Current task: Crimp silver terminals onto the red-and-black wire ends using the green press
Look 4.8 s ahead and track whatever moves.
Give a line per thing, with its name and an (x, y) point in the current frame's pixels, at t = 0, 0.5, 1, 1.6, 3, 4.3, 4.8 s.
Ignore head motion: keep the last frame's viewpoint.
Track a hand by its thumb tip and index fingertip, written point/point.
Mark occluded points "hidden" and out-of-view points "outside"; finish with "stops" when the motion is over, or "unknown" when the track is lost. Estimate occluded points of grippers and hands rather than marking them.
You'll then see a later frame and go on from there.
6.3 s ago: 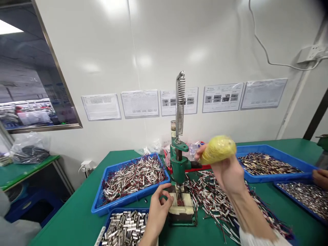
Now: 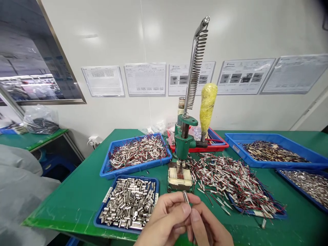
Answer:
yellow-wrapped press lever: (208, 107) (208, 107) (208, 107) (208, 107) (208, 107) hidden (223, 130)
red-and-black wire with silver terminal sleeve: hidden (184, 200) (183, 192) (180, 165) (182, 166) (193, 171) (193, 171)

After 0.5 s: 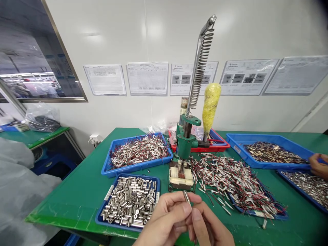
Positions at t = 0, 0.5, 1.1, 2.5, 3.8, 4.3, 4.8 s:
yellow-wrapped press lever: (211, 107) (211, 107) (211, 107) (211, 107) hidden (227, 130) hidden
red-and-black wire with silver terminal sleeve: (187, 199) (186, 191) (182, 165) (183, 165) (196, 170) (196, 170) hidden
left hand: (192, 202)/(196, 199) (184, 182)/(190, 183) (181, 163)/(180, 159) (183, 158)/(182, 161) (259, 53)/(284, 55) (278, 92)/(297, 111) (287, 107)/(324, 124)

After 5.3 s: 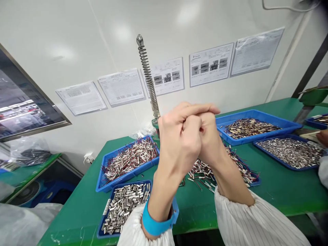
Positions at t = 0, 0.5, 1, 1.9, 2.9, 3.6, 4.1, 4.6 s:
red-and-black wire with silver terminal sleeve: hidden hidden hidden (165, 170) (130, 193) (126, 194) (129, 189) (138, 187)
left hand: (195, 115)/(224, 114) (190, 109)/(217, 106) (187, 106)/(202, 97) (169, 164)/(170, 168) (164, 194)/(171, 184) (159, 195)/(168, 186) (160, 184)/(168, 177) (165, 187)/(175, 183)
right hand: (177, 120)/(190, 135) (176, 114)/(186, 126) (167, 108)/(176, 119) (194, 185)/(189, 184) stops

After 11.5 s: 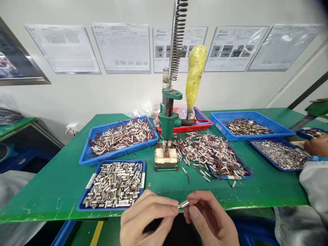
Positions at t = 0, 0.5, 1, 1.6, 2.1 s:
red-and-black wire with silver terminal sleeve: (183, 204) (188, 198) (176, 194) (164, 190) (165, 188)
red-and-black wire with slim silver end: (184, 171) (184, 171) (184, 171) (180, 174) (180, 178)

